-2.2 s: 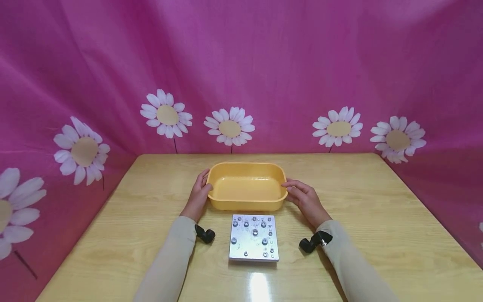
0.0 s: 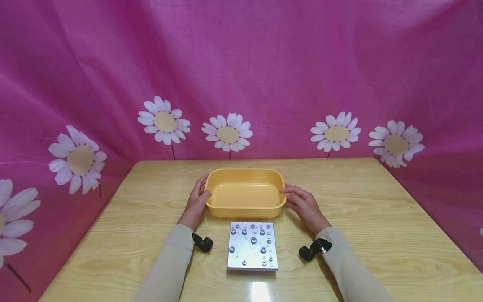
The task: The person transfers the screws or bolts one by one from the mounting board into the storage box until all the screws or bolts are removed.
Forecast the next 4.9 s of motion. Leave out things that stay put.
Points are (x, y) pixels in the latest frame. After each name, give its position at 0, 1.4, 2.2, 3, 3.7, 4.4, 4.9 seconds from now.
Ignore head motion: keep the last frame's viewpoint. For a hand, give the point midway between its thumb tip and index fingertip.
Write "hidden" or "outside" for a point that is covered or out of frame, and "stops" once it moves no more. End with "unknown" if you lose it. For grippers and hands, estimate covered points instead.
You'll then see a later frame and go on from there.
right hand: (285, 190) (271, 218) (268, 224) stops

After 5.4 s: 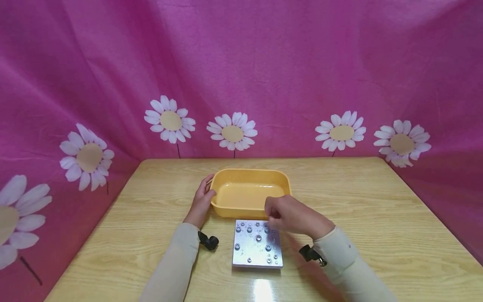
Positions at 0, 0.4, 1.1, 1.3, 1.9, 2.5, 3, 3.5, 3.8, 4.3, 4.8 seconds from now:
small metal screw: (269, 219) (261, 230) (263, 228) (262, 228) (261, 232) (259, 234) (259, 233) (267, 220) (274, 207) (275, 205) (276, 202)
right hand: (270, 217) (271, 215) (264, 225) (262, 227) (261, 231) (261, 232) (260, 232) (269, 217) (276, 207) (276, 204) (276, 200)

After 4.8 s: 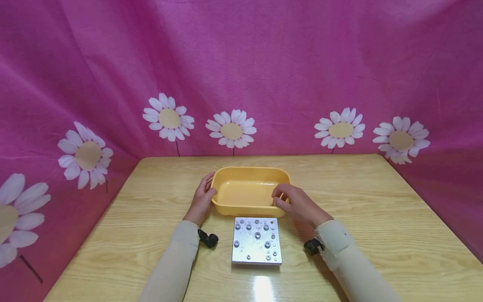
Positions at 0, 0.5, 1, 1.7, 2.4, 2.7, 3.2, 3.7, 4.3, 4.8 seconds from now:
right hand: (275, 198) (273, 194) (261, 203) (258, 221) stops

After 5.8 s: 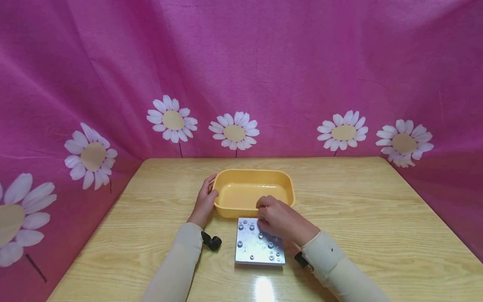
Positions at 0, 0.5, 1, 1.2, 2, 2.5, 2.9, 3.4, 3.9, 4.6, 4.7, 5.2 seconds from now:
small metal screw: (260, 221) (259, 221) (259, 221) (259, 221) (262, 214) (268, 204) (268, 204) (267, 200) (268, 201) (278, 191) stops
right hand: (259, 220) (261, 220) (261, 220) (261, 220) (265, 211) (271, 202) (270, 204) (271, 202) (271, 202) (256, 213) (255, 214) (249, 224)

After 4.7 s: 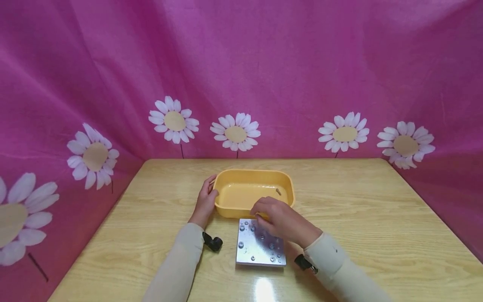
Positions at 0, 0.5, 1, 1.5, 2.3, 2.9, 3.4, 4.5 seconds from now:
right hand: (256, 215) (250, 225) stops

